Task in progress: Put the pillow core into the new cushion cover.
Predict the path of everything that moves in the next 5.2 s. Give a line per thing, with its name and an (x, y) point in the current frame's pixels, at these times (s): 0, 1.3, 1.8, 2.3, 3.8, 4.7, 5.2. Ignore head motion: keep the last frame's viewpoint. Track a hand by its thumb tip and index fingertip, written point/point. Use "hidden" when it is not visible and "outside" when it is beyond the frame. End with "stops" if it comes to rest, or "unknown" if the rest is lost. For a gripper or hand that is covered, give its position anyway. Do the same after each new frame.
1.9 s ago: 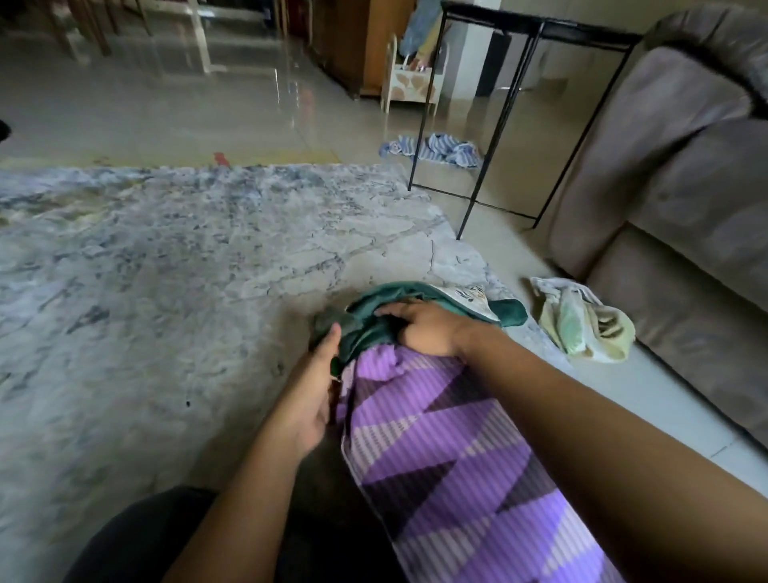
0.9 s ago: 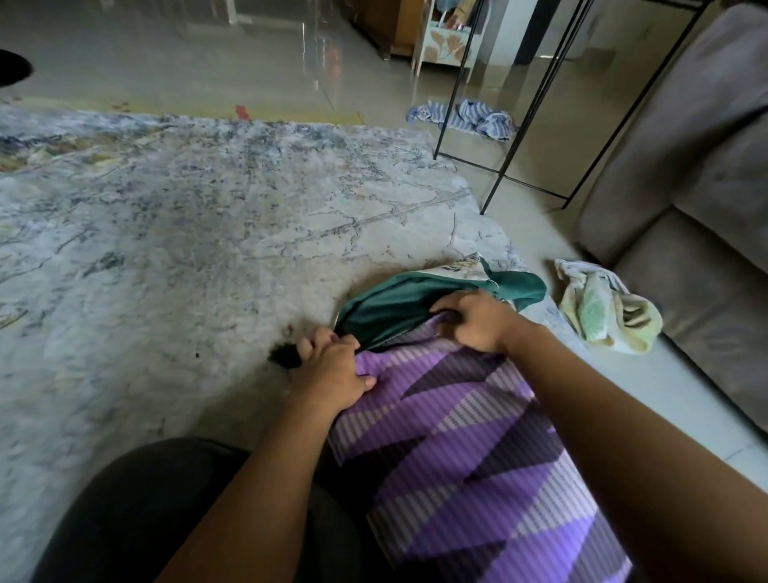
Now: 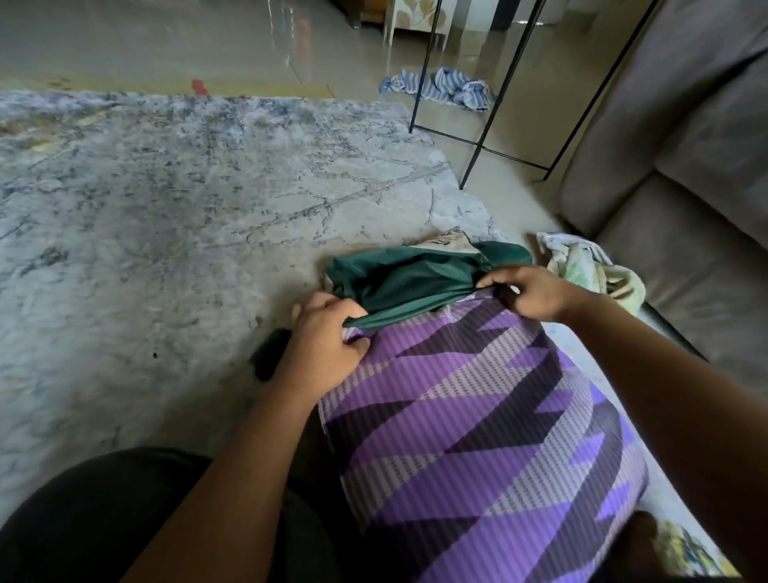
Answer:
purple patterned pillow core: (486, 439) (467, 437) (684, 524) outside (524, 474) (433, 442) (450, 459)
green and cream floral cushion cover: (414, 279) (421, 275) (574, 260) (616, 386) (505, 268) (392, 276) (390, 288)
left hand: (363, 342)/(362, 320) (399, 340)/(389, 316) (455, 325)/(473, 318) (591, 447)/(609, 443) (402, 274)/(391, 233) (334, 306)/(327, 307) (360, 342)/(353, 332)
right hand: (493, 302)/(473, 291) (500, 295)/(501, 274) (706, 262)/(733, 276) (763, 468)/(736, 422) (621, 322)/(638, 312) (404, 302)/(408, 288) (427, 319)/(414, 294)

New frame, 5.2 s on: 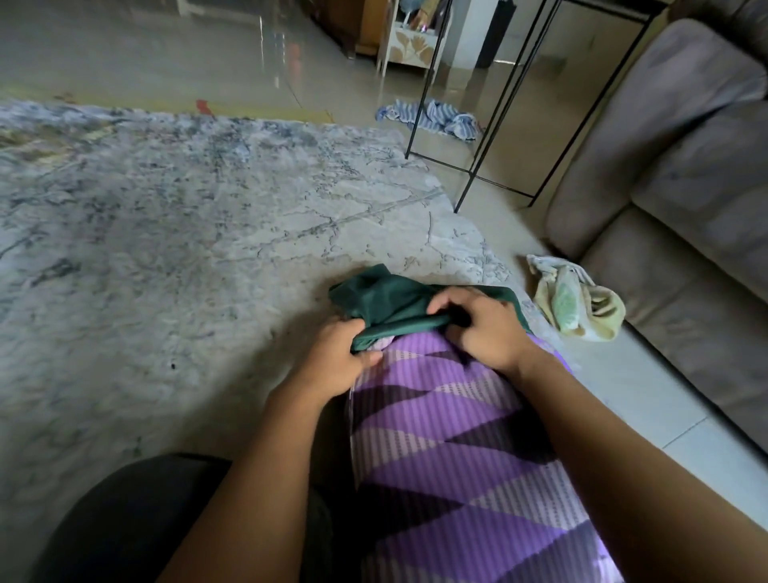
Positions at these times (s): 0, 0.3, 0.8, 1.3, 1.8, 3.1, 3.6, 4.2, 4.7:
purple patterned pillow core: (468, 463) (463, 463) (460, 459) (465, 463) (487, 444) (453, 443) (450, 452) (463, 452) (478, 446)
green and cream floral cushion cover: (408, 303) (409, 295) (406, 307) (407, 309) (418, 301) (400, 289) (420, 299) (430, 301) (427, 297)
left hand: (379, 354)/(372, 344) (373, 340)/(375, 333) (372, 379)/(374, 355) (370, 365)/(362, 370) (383, 359)/(392, 352) (459, 344)/(446, 304) (445, 348)/(447, 327) (477, 359)/(491, 326) (465, 343)/(463, 318)
right hand: (444, 332)/(431, 309) (386, 333)/(407, 308) (407, 327)/(411, 324) (408, 349)/(406, 337) (455, 309)/(445, 305) (495, 354)/(492, 325) (506, 357)/(514, 357) (531, 361)/(537, 376) (524, 367)/(512, 338)

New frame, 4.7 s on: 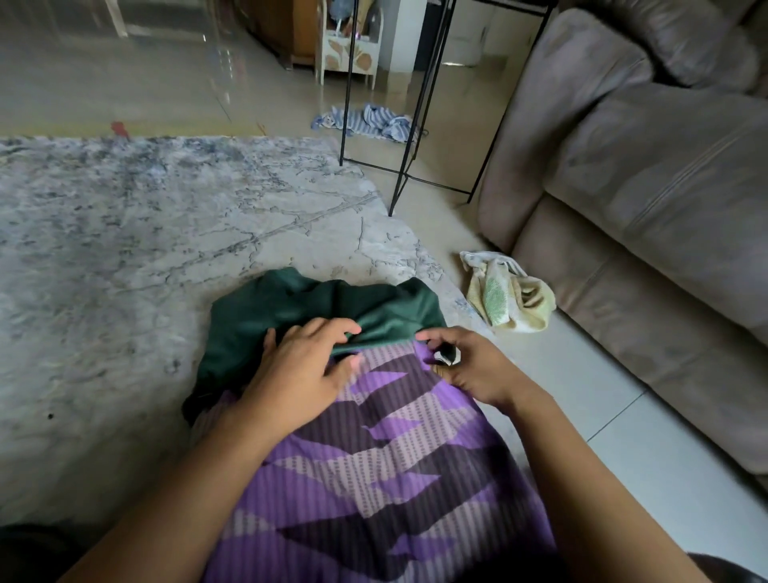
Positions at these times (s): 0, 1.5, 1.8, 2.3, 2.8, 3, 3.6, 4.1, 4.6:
purple patterned pillow core: (384, 463) (389, 476) (392, 475) (384, 474) (346, 453) (334, 404) (400, 476) (394, 472) (392, 498)
green and cream floral cushion cover: (324, 310) (399, 329) (407, 331) (398, 331) (379, 279) (391, 70) (421, 319) (420, 322) (429, 328)
left hand: (358, 356)/(358, 329) (349, 382)/(347, 366) (356, 392)/(345, 395) (326, 367)/(303, 362) (329, 295)/(331, 263) (411, 174)/(446, 129) (398, 365)/(390, 347) (404, 362)/(405, 337) (432, 392)/(430, 379)
right hand: (437, 371)/(424, 342) (411, 394)/(423, 357) (436, 410)/(429, 388) (401, 397)/(409, 363) (430, 380)/(403, 347) (444, 303)/(421, 279) (485, 459)/(490, 408) (457, 395)/(469, 371) (446, 414)/(465, 405)

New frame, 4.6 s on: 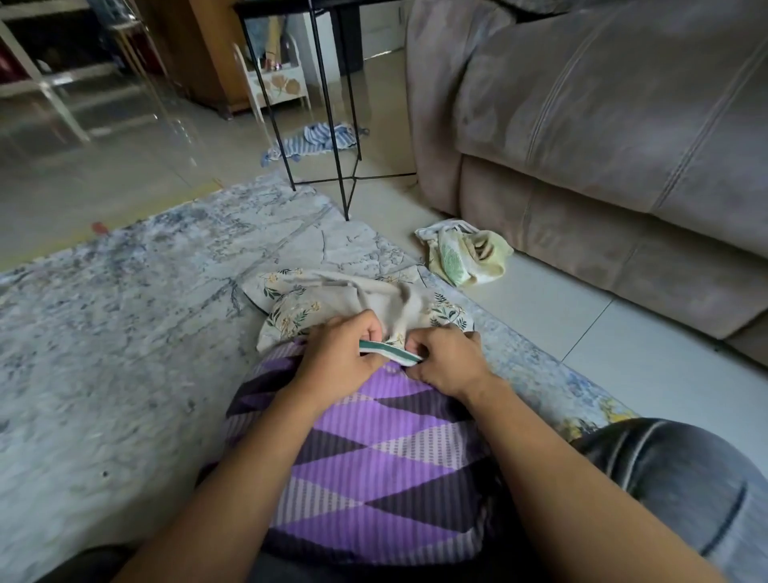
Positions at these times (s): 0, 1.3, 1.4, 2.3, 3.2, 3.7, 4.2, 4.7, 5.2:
purple patterned pillow core: (372, 451) (345, 454) (336, 456) (308, 442) (320, 404) (292, 426) (317, 420) (320, 417) (324, 418)
green and cream floral cushion cover: (366, 307) (336, 328) (331, 325) (278, 326) (258, 312) (256, 306) (280, 307) (252, 306) (266, 303)
left hand: (383, 357)/(373, 347) (253, 383)/(262, 368) (251, 378)/(261, 355) (225, 386)/(208, 386) (236, 369)/(239, 363) unknown
right hand: (406, 372)/(418, 360) (352, 392)/(351, 350) (311, 409)/(323, 354) (232, 402)/(234, 365) (306, 322)/(294, 315) (255, 361)/(281, 324) (292, 346)/(299, 328) (272, 348)/(289, 324) (303, 340)/(303, 323)

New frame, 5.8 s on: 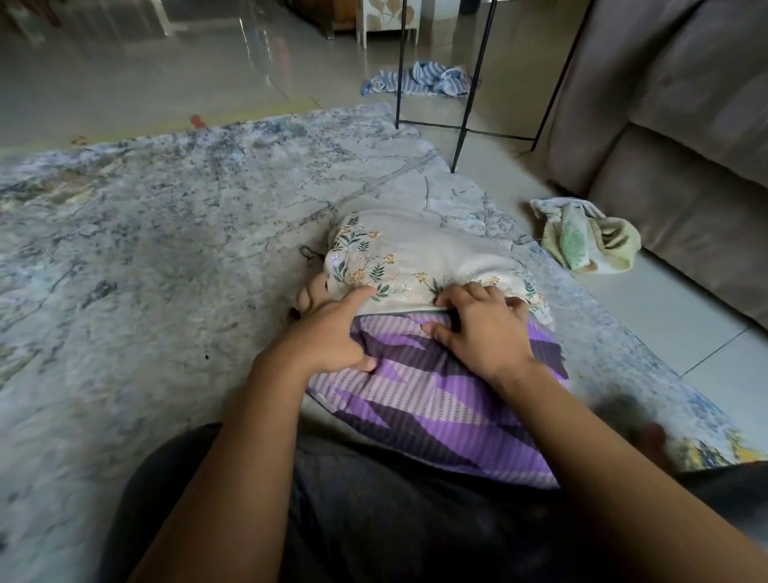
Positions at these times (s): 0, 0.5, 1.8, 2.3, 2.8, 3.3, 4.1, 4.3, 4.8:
purple patterned pillow core: (432, 385) (437, 396) (439, 376) (428, 376) (463, 375) (496, 339) (481, 366) (490, 371) (482, 355)
green and cream floral cushion cover: (426, 264) (425, 275) (433, 263) (446, 265) (504, 255) (559, 157) (562, 181) (583, 187) (567, 186)
left hand: (369, 364)/(374, 288) (398, 350)/(399, 330) (400, 315)/(412, 315) (524, 344)/(488, 289) (481, 301)/(488, 267) (435, 229)/(448, 199) (504, 267)/(488, 232) (505, 245)/(480, 234) (449, 243)/(467, 230)
right hand: (428, 324)/(441, 299) (463, 336)/(469, 321) (519, 354)/(509, 325) (494, 344)/(492, 304) (492, 300)/(516, 294) (590, 270)/(583, 263) (491, 268)/(527, 279) (516, 278)/(549, 295) (515, 279)/(558, 283)

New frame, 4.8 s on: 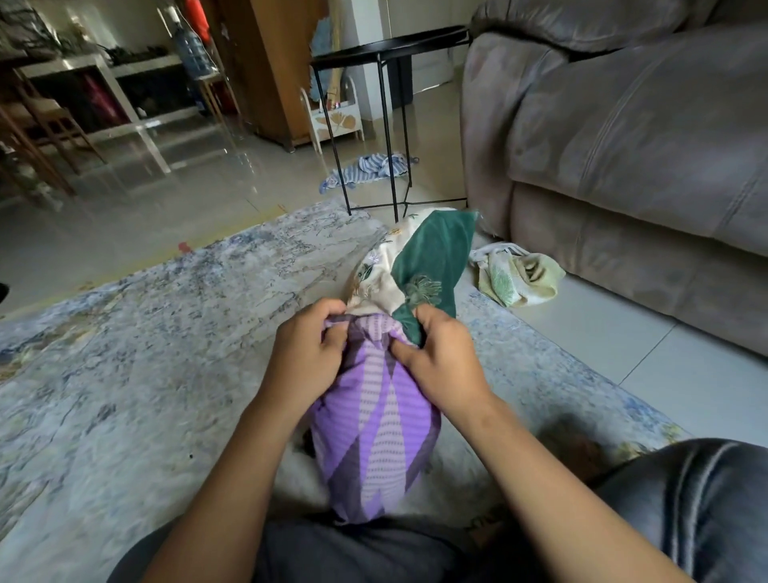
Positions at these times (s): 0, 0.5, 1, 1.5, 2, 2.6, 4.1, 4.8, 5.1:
purple patterned pillow core: (374, 409) (402, 398) (392, 383) (381, 395) (400, 371) (410, 401) (435, 449) (449, 365) (479, 316)
green and cream floral cushion cover: (408, 267) (412, 264) (398, 253) (425, 270) (378, 257) (395, 273) (397, 370) (406, 360) (431, 337)
left hand: (337, 325)/(350, 311) (428, 355)/(375, 281) (371, 304)/(344, 285) (390, 322)/(361, 282) (320, 284)/(307, 279) (320, 323)/(308, 320) (359, 439)/(388, 404) (441, 347)/(437, 293) (478, 290)/(481, 238)
right hand: (392, 341)/(408, 341) (427, 314)/(439, 316) (414, 352)/(427, 317) (407, 364)/(406, 364) (426, 340)/(421, 321) (424, 331)/(435, 335) (473, 410)/(478, 397) (527, 345)/(535, 332) (528, 328)/(545, 304)

